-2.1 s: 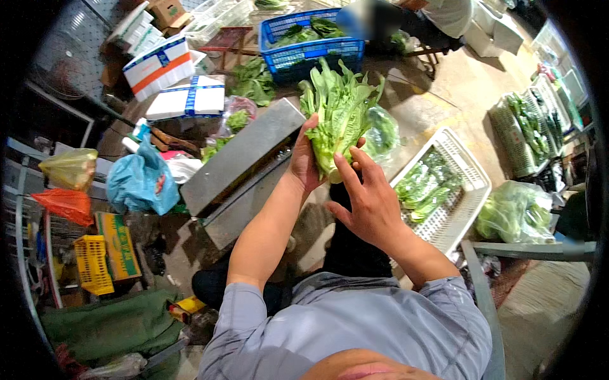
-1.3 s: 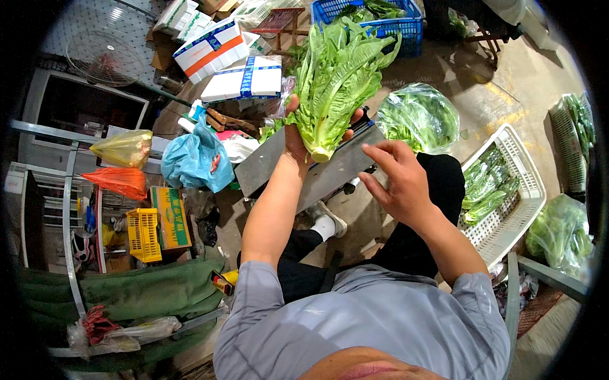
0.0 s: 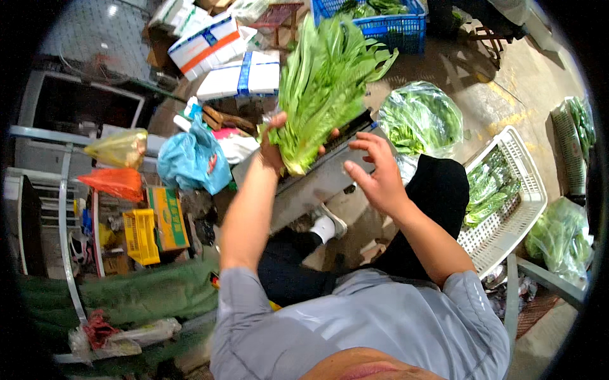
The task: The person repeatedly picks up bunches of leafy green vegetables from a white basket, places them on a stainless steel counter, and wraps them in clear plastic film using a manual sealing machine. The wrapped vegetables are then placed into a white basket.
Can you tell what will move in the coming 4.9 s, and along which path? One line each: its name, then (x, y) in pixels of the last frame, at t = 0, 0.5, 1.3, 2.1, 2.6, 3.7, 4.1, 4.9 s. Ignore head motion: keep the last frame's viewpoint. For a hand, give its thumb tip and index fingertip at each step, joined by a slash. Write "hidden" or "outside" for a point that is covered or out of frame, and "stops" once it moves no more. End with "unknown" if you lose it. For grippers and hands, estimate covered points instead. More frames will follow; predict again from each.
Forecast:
light green romaine lettuce bunch: (324, 93) (319, 111) (301, 128) (301, 128) (301, 128) (304, 137) stops
clear plastic wrapping film: hidden hidden hidden (313, 164) (330, 197) (328, 192) (327, 198) (334, 191)
left hand: (282, 112)/(321, 98) (287, 152)/(285, 109) (253, 184)/(241, 169) (268, 187)/(279, 185) (294, 239)/(305, 236) (273, 182)/(250, 149) (266, 189)/(240, 162) (278, 232)/(277, 233)
right hand: (348, 166)/(354, 145) (347, 185)/(349, 171) (359, 148)/(358, 137) (354, 128)/(353, 133) (393, 182)/(394, 187) (389, 208)/(388, 193) (385, 204)/(384, 189) (382, 171)/(391, 159)

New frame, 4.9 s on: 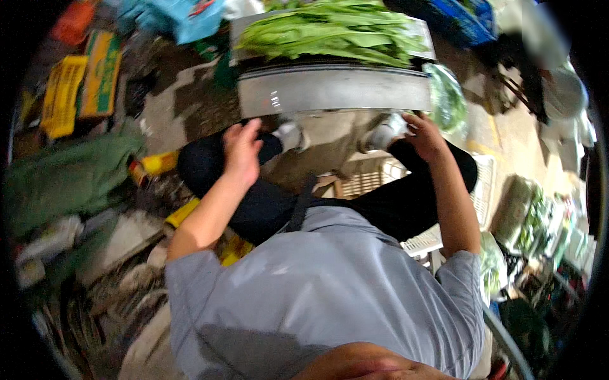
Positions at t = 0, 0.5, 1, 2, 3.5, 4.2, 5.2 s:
light green romaine lettuce bunch: (330, 36) (330, 36) (330, 36) (330, 36) (328, 44) (338, 43) (346, 158)
clear plastic wrapping film: (333, 103) (342, 103) (344, 96) (339, 24) (351, 42) (343, 66) (347, 127)
left hand: (254, 121)/(243, 122) (284, 125)/(286, 125) (254, 112)/(258, 115) (282, 12)/outside (272, 59)/(276, 22) (292, 64)/(296, 22) (289, 177)/(294, 146)
right hand: (405, 114)/(408, 109) (407, 123)/(401, 126) (434, 117)/(429, 120) outside/(402, 2) (337, 64)/(305, 12) (386, 63)/(346, 12) (397, 189)/(388, 131)

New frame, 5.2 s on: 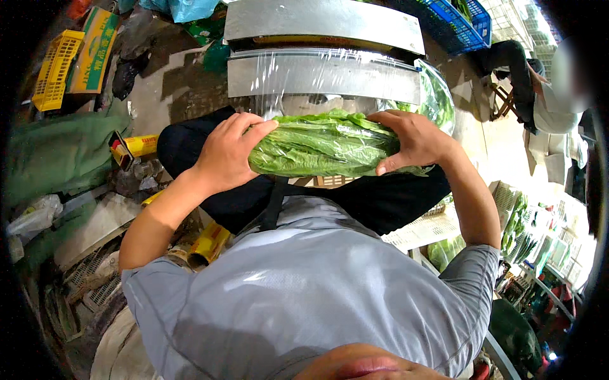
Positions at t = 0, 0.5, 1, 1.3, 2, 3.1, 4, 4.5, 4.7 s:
light green romaine lettuce bunch: (328, 145) (335, 140) (331, 130) (337, 124) (320, 104) (336, 92) (321, 94) (316, 100) (316, 93)
clear plastic wrapping film: (331, 109) (334, 114) (330, 106) (328, 101) (322, 93) (336, 87) (311, 82) (314, 90) (315, 85)
left hand: (268, 157)/(276, 124) (270, 159)/(279, 122) (270, 152)/(278, 120) (271, 142)/(278, 125) (269, 98)/(266, 93) (272, 111)/(283, 73) (262, 117)/(282, 71) (278, 113)/(275, 94) (276, 95)/(263, 80)
right hand: (380, 175)/(373, 117) (398, 133)/(390, 120) (384, 117)/(392, 83) (309, 147)/(292, 96) (296, 112)/(299, 83) (317, 109)/(302, 67) (351, 109)/(317, 63) (331, 105)/(322, 81) (324, 88)/(323, 72)

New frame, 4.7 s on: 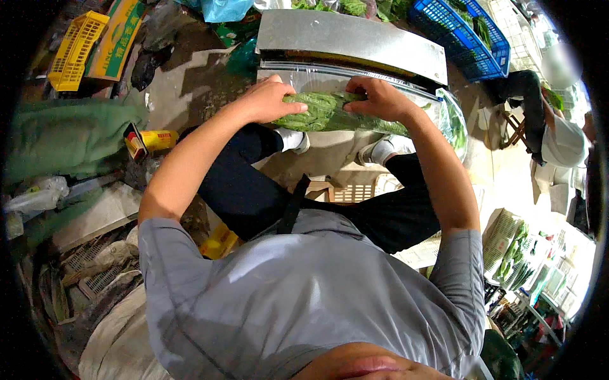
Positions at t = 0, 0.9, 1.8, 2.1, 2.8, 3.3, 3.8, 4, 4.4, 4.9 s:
light green romaine lettuce bunch: (341, 112) (359, 109) (344, 109) (360, 101) (347, 94) (433, 70) (474, 164) (460, 215) (435, 241) (431, 234)
clear plastic wrapping film: (341, 104) (360, 104) (343, 107) (360, 101) (347, 94) (433, 70) (474, 164) (460, 215) (435, 241) (431, 234)
small blue film cutter slider: (440, 98) (440, 98) (341, 69) (259, 64) hidden hidden (265, 65) stops
left hand: (302, 110)/(289, 92) (308, 127)/(311, 93) (314, 129)/(315, 97) (311, 127)/(309, 90) (296, 102)/(312, 99) (416, 106)/(406, 81) (473, 200)/(476, 137) (474, 168)/(474, 115) (416, 89)/(413, 69) (379, 101)/(383, 91)
right hand: (349, 109)/(349, 92) (441, 97)/(441, 95) (339, 70)/(345, 71) (266, 83)/(268, 63) (368, 93)/(349, 66) (468, 97)/(470, 86) (475, 192)/(468, 171) (448, 219)/(445, 220) (427, 235)/(423, 245) (390, 220)/(393, 224)

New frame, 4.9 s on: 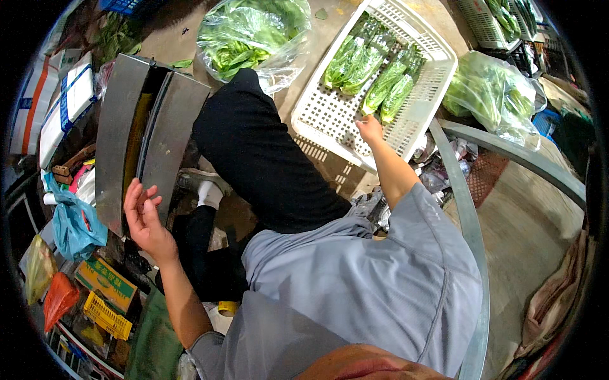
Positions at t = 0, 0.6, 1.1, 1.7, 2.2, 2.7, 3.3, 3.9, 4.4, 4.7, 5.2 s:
left hand: (144, 200)/(139, 183) (160, 207)/(158, 194) (179, 209)/(174, 198) (182, 201)/(177, 189) (157, 215)/(143, 206) (122, 231)/(126, 220) (125, 212)/(134, 205) (178, 229)/(186, 222) (201, 219)/(206, 214) (215, 214)/(219, 210) (218, 203)/(221, 200)
right hand: (355, 122)/(364, 118) (345, 97)/(348, 94) (269, 64)/(269, 63) (284, 35)/(290, 31) (275, 43)/(284, 41) (160, 84)/(157, 79) (141, 99)/(151, 106) (237, 125)/(242, 115) (288, 40)/(294, 40) (278, 63)/(283, 51) (308, 46)/(318, 46)

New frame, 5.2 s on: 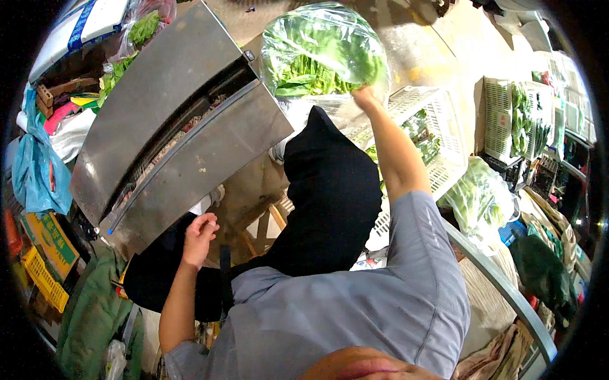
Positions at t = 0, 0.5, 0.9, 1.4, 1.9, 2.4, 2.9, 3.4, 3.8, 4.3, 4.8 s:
dark green leafy lettuce bunch: hidden hidden (349, 61) (345, 48) (345, 60) (360, 109) (451, 174) (269, 85) (221, 99) (222, 47) (98, 69)
left hand: (213, 221)/(214, 216) (210, 222)/(210, 217) (207, 220)/(208, 215) (208, 219)/(207, 215) (213, 222)/(214, 217) (209, 228)/(211, 219) (298, 289)/(298, 249) (302, 333)/(223, 233) (263, 302)/(176, 223) (269, 308)/(122, 218) (161, 365)/(105, 228)
right hand: (351, 94)/(358, 97) (371, 76)/(371, 79) (368, 71)/(373, 74) (364, 52)/(360, 61) (366, 64)/(353, 70) (384, 130)/(372, 135) (437, 242)/(431, 221) (342, 261)/(319, 217) (338, 244)/(278, 209) (254, 277)/(255, 217) (251, 304)/(202, 233)

